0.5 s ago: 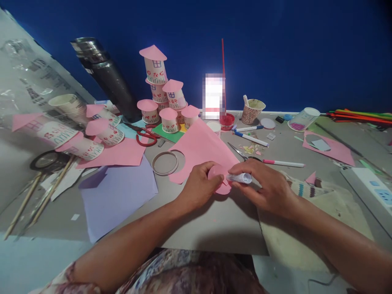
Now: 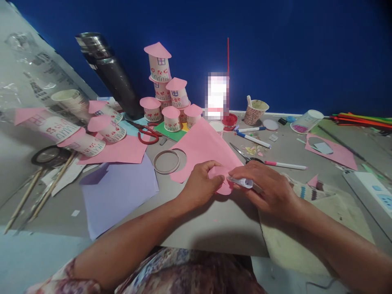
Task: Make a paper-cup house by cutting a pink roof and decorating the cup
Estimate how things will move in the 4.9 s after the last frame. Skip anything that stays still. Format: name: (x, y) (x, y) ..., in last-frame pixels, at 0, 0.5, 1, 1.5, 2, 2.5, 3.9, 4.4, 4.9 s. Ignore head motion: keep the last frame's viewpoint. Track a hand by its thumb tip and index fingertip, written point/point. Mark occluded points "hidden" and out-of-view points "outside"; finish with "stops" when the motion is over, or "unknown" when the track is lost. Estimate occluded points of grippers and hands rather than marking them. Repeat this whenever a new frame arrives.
small pink paper cone roof: (221, 180) (227, 186) (225, 182) (227, 182) (227, 181) (229, 183) (230, 190) (230, 191) (231, 193)
white and blue glue tube: (241, 182) (238, 183) (236, 179) (239, 178) (239, 179) (276, 152) (252, 178) (252, 179) (249, 181)
left hand: (222, 178)/(227, 174) (228, 176)/(234, 184) (232, 169)/(238, 174) (233, 170)/(239, 176) (232, 171)/(239, 176) (229, 178)/(234, 172) (233, 179)/(229, 185) stops
right hand: (238, 184)/(229, 182) (238, 184)/(227, 181) (241, 179)/(232, 178) (240, 179)/(233, 178) (240, 179)/(232, 178) (265, 151)/(266, 149) (238, 180)/(240, 185) (238, 182)/(240, 187) (238, 185)/(245, 192)

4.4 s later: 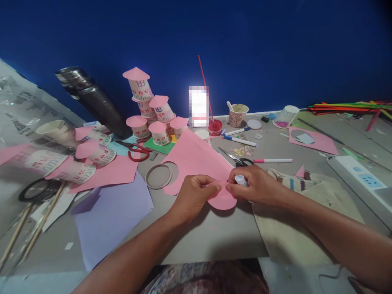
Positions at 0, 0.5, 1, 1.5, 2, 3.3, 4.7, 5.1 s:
small pink paper cone roof: (222, 196) (223, 198) (225, 202) (226, 204) (220, 191) (212, 185) (213, 179) (208, 171)
white and blue glue tube: (241, 180) (239, 183) (239, 184) (240, 182) (239, 182) (262, 135) hidden (264, 143)
left hand: (225, 185)/(221, 191) (224, 186)/(221, 192) (228, 191)/(222, 199) (226, 194)/(220, 202) (220, 186)/(219, 194) (211, 187)/(216, 176) (198, 181)/(212, 162) (191, 172)/(207, 157)
right hand: (229, 185)/(231, 190) (229, 189)/(237, 194) (226, 191)/(230, 197) (229, 188)/(231, 194) (226, 189)/(230, 190) (260, 137)/(262, 137) (235, 152)/(232, 155) (223, 171)/(208, 162)

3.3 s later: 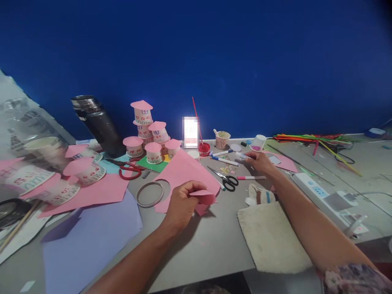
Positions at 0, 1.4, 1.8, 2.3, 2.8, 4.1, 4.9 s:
small pink paper cone roof: (203, 198) (204, 192) (200, 184) (211, 189) (206, 188) (185, 173) (204, 189)
black-handled scissors: (225, 179) (225, 179) (225, 179) (225, 181) (224, 182) (213, 182) (213, 177)
left hand: (202, 200)/(206, 190) (192, 194)/(203, 176) (185, 186)/(200, 172) (198, 181)/(209, 177) (211, 190)/(210, 182) (191, 177)/(180, 160) (203, 188)/(201, 177)
right hand: (242, 158)/(243, 158) (222, 169)/(220, 172) (213, 184)/(201, 175) (211, 183)/(211, 182) (215, 171)/(213, 169) (210, 190)/(209, 190) (206, 190)/(207, 182)

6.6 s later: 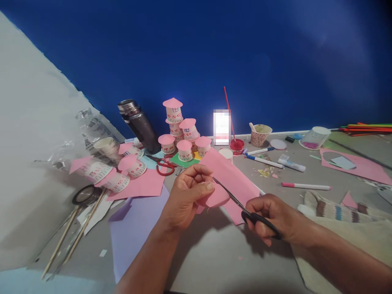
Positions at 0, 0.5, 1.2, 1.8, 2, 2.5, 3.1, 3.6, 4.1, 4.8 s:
small pink paper cone roof: (217, 194) (216, 197) (219, 200) (241, 208) (241, 209) (233, 207) (224, 196) (225, 200) (237, 211) (237, 195)
black-handled scissors: (247, 211) (247, 212) (249, 201) (265, 187) (263, 190) (270, 165) (266, 178) (271, 185) stops
left hand: (219, 186)/(209, 175) (220, 188)/(211, 177) (222, 190)/(213, 178) (234, 187)/(235, 194) (236, 200)/(233, 205) (233, 202)/(225, 209) (218, 189)/(212, 191) (223, 195)/(216, 200) (237, 205)/(227, 215) (221, 190)/(229, 190)
right hand: (249, 236)/(252, 232) (251, 239)/(255, 234) (248, 225)/(249, 219) (251, 214)/(249, 198) (250, 216)/(249, 201) (266, 172)/(270, 173) (269, 184)/(278, 185) (276, 193)/(285, 195) (246, 211)/(245, 207) (244, 205)/(245, 206)

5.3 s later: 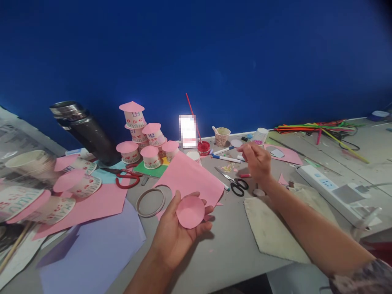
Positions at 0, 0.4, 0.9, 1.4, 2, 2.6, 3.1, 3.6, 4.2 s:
white and blue glue tube: (247, 160) (247, 160) (247, 160) (245, 150) (197, 206) (200, 205) (201, 206) (200, 209) (202, 202)
left hand: (183, 190)/(197, 193) (182, 192)/(198, 196) (181, 191)/(194, 192) (168, 189)/(191, 188) (172, 187)/(196, 189) (171, 196)/(195, 185) (167, 192)/(193, 185) (170, 197)/(195, 186) (173, 203)/(193, 183)
right hand: (243, 145)/(236, 154) (236, 138)/(231, 150) (258, 159)/(259, 160) (244, 158)/(247, 158) (198, 211)/(198, 206) (197, 210)/(201, 203) (202, 211)/(200, 204) (201, 212)/(200, 207) (202, 207)/(205, 202)

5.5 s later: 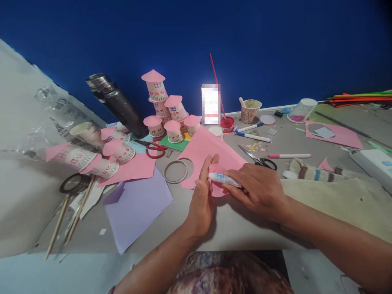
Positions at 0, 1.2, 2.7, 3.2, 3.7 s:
left hand: (195, 176)/(212, 154) (211, 174)/(208, 184) (209, 173)/(217, 178) (216, 175)/(222, 177) (210, 174)/(218, 184)

